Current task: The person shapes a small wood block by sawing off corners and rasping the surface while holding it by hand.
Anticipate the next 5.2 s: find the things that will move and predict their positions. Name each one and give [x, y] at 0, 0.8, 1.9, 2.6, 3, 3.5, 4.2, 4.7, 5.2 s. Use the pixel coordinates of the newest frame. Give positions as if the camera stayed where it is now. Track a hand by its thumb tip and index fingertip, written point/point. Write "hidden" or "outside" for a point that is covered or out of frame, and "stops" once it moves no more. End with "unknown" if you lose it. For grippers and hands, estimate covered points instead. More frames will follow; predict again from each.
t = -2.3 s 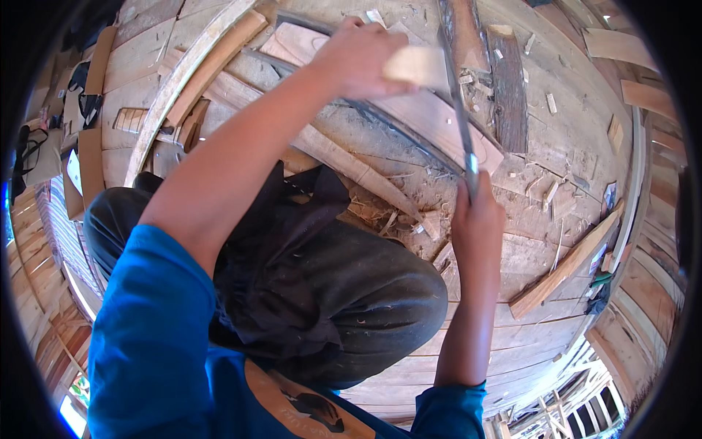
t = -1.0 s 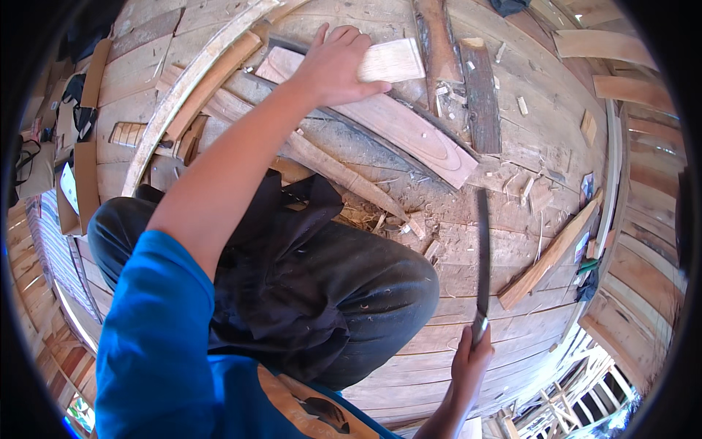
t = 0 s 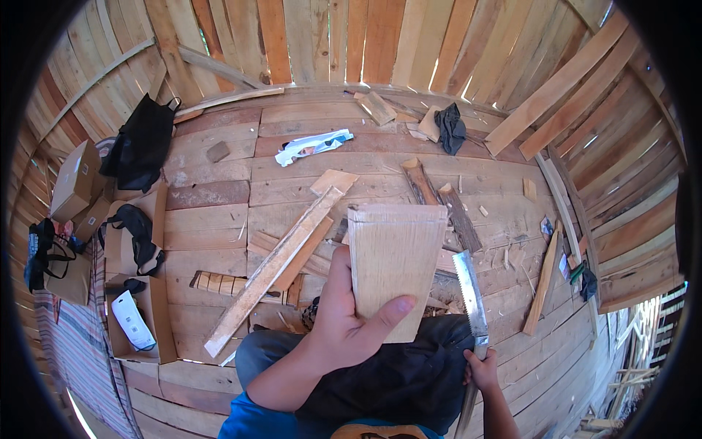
small pale wood block: [393, 269] [391, 283] [432, 289] [422, 280] [423, 281] [426, 281] [392, 256] [401, 270] [409, 251]
hand saw with long handle: [478, 327] [482, 322] [483, 328] [482, 326] [483, 326] [483, 327] [482, 327] [486, 296] [451, 274]
left hand: [409, 299]/[377, 252] [402, 321]/[368, 270] [416, 297]/[425, 280] [423, 294]/[415, 269] [426, 296]/[421, 271] [429, 296]/[423, 270] [403, 264]/[394, 239] [404, 287]/[396, 257] [414, 264]/[408, 233]
right hand: [465, 352]/[471, 365] [469, 348]/[474, 362] [468, 349]/[472, 363] [467, 349]/[472, 363] [466, 349]/[471, 362] [466, 349]/[472, 362] [469, 350]/[472, 366] [486, 310]/[482, 321] [454, 290]/[456, 291]

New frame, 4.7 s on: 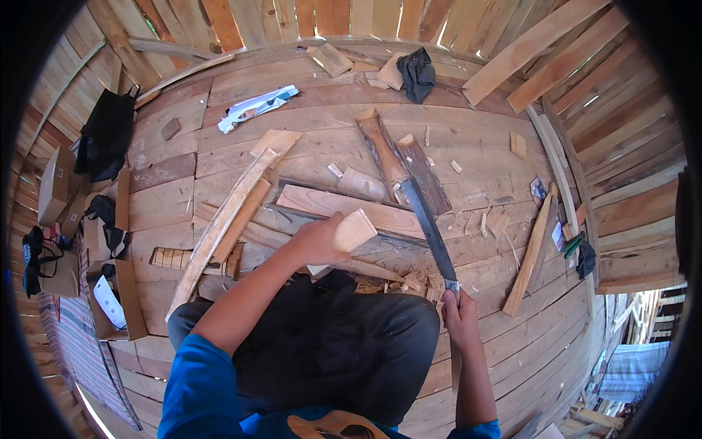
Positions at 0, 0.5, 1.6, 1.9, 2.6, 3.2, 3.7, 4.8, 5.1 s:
small pale wood block: [344, 237] [359, 215] [359, 212] [359, 212] [363, 214] [359, 214] [363, 211] [361, 206] [368, 209]
hand saw with long handle: [448, 272] [412, 242] [410, 243] [408, 240] [401, 236] [387, 223] [392, 218] [391, 210] [399, 215]
left hand: [346, 257]/[341, 222] [365, 229]/[359, 194] unknown
right hand: [446, 291]/[443, 302] [415, 261]/[419, 262] [414, 263]/[418, 263] [411, 259]/[416, 258] [406, 255]/[412, 255] [394, 243]/[401, 242] [398, 240]/[404, 238] [401, 234]/[407, 234] [405, 237]/[411, 237]

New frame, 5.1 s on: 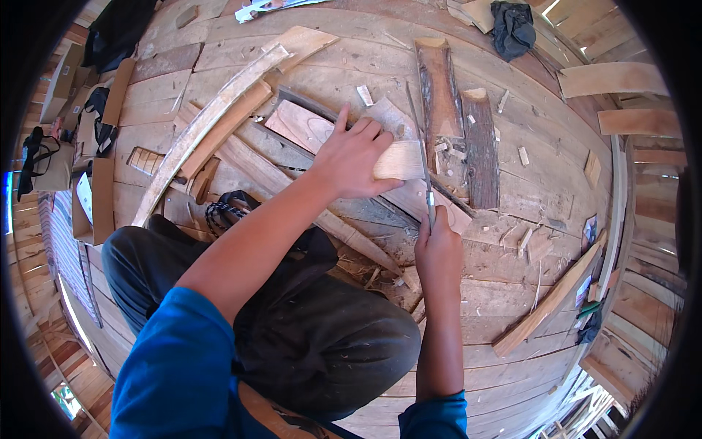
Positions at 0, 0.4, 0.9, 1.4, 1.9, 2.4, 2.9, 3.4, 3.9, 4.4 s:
small pale wood block: [389, 160] [391, 162] [390, 150] [388, 142] [387, 140] [388, 138] [390, 152] [392, 139] stops
hand saw with long handle: [428, 184] [431, 187] [442, 223] [446, 223] [448, 218] [449, 226] [437, 189] [447, 189] stops
left hand: [395, 182]/[384, 142] [396, 180]/[384, 140] [398, 171]/[383, 129] [397, 165]/[382, 125] [398, 165]/[381, 125] [397, 165]/[380, 124] [397, 172]/[386, 132] [401, 163]/[380, 126] [399, 161]/[379, 122] [396, 159]/[376, 121]
right hand: [424, 218]/[432, 220] [427, 224]/[434, 225] [439, 253]/[443, 253] [441, 252]/[445, 252] [441, 250]/[446, 252] [441, 257]/[445, 255] [433, 225]/[438, 228] [445, 224]/[449, 224] stops

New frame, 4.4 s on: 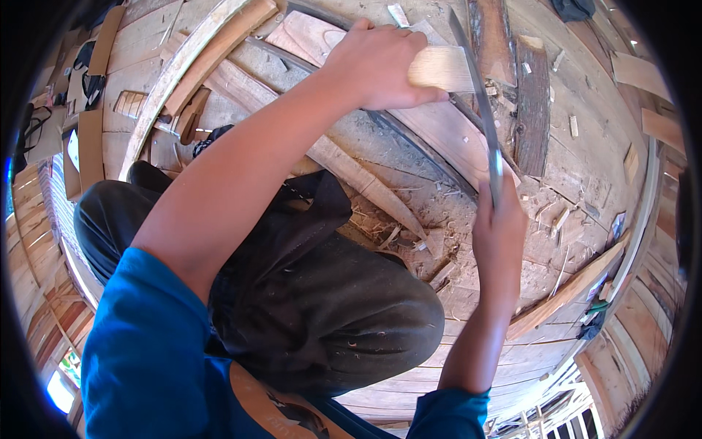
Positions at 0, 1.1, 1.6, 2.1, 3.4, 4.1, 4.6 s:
small pale wood block: [429, 68] [428, 81] [432, 75] [435, 67] [209, 21] [218, 83] [204, 108]
hand saw with long handle: [493, 140] [489, 139] [490, 116] [496, 120] [476, 184] [501, 299] [410, 384]
left hand: [435, 96]/[412, 48] [436, 105]/[418, 58] [439, 102]/[416, 59] [446, 88]/[411, 47] [215, 80]/[214, 22] [209, 157]/[211, 54] [202, 198]/[195, 76]
right hand: [487, 181]/[491, 184] [484, 181]/[488, 180] [487, 160]/[491, 159] [496, 166]/[500, 169] [431, 269]/[461, 258] [458, 323]/[468, 320] [374, 385]/[391, 389]

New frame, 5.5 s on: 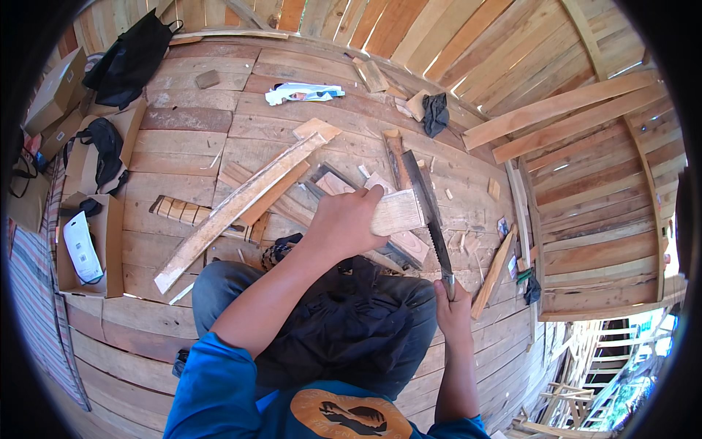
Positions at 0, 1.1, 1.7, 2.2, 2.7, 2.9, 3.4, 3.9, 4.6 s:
small pale wood block: [389, 214] [400, 202] [389, 214] [381, 222] [389, 241] [389, 234] [387, 220] [400, 204] [394, 207]
hand saw with long handle: [444, 263] [448, 242] [432, 258] [424, 259] [429, 255] [427, 254] [423, 242] [419, 231] [413, 229]
pinkish plank with bark edges: [395, 238] [395, 238] [395, 238] [395, 238] [395, 238] [396, 213] [379, 207] [368, 208] [368, 208]
left hand: [383, 236]/[371, 205] [389, 232]/[388, 193] [383, 236]/[377, 207] [373, 242]/[372, 208] [369, 238]/[371, 218] [342, 224]/[364, 197] [347, 219]/[356, 184] [407, 220]/[403, 183] [403, 218]/[395, 197]
right hand: [436, 282]/[438, 287] [447, 270]/[456, 274] [427, 281]/[433, 288] [424, 280]/[429, 285] [437, 267]/[434, 279] [432, 267]/[426, 278] [428, 255]/[423, 264] [419, 245]/[417, 252] [413, 243]/[412, 249]

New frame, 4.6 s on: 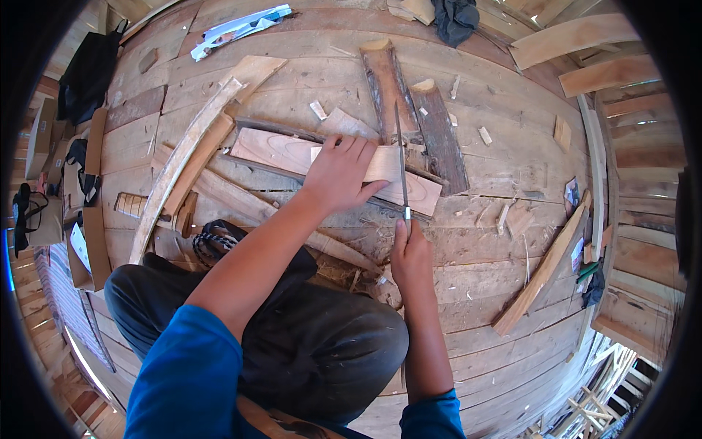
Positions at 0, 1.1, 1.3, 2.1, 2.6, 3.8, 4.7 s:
hand saw with long handle: [406, 199] [405, 213] [405, 191] [407, 205] [410, 218] [419, 223] [420, 209]
right hand: [399, 224]/[403, 231] [401, 240]/[404, 245] [400, 218]/[403, 224] [402, 230]/[403, 240] [404, 242]/[406, 249] [414, 242]/[413, 251] [416, 232]/[417, 242]

